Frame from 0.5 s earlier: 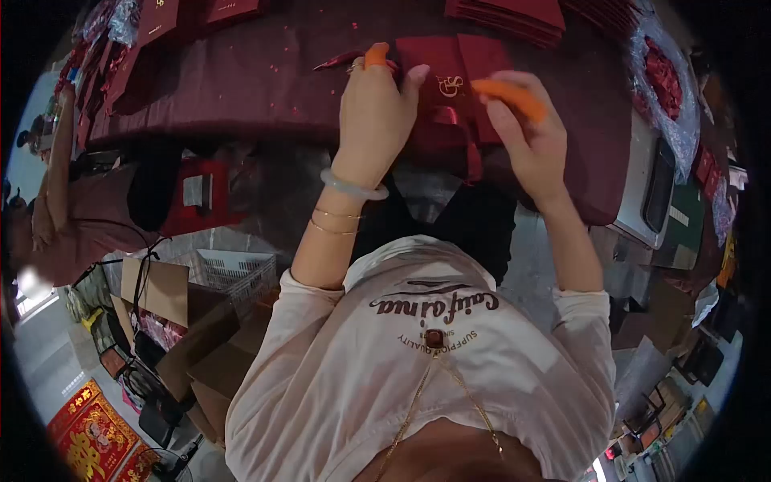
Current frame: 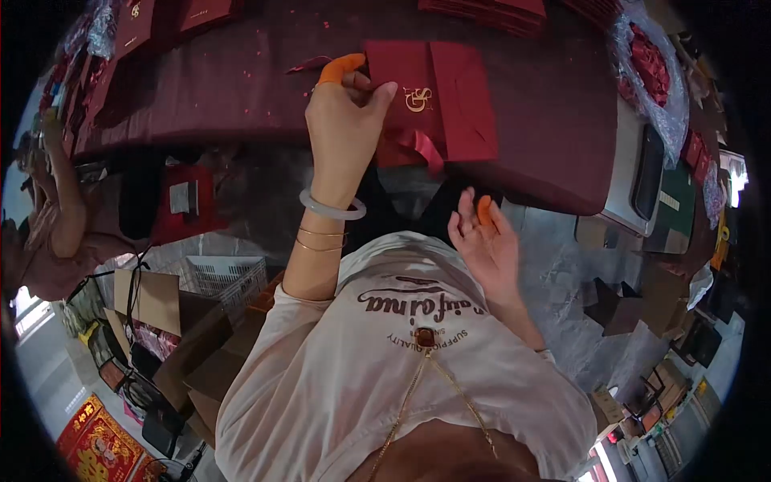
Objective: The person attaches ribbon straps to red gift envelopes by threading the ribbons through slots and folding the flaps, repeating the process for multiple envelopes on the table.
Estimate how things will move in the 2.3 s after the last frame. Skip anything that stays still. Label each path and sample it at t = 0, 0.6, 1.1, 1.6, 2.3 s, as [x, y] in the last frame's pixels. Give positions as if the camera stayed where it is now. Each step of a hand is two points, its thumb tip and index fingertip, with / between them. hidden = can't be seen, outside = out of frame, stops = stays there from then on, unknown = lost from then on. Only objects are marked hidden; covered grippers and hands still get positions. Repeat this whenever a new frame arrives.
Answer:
red gift envelope with gold logo: [430, 102] [407, 107] [419, 115] [417, 120] [426, 115]
red satin ribbon: [429, 152] [446, 177] [427, 142] [417, 146] [447, 121]
left hand: [397, 86]/[362, 81] [363, 93]/[353, 82] [378, 98]/[372, 79] [378, 109]/[371, 84] [374, 109]/[364, 82]
right hand: [488, 205]/[480, 198] [529, 210]/[520, 195] [415, 75]/[410, 62] [396, 87]/[400, 79] [419, 66]/[407, 53]

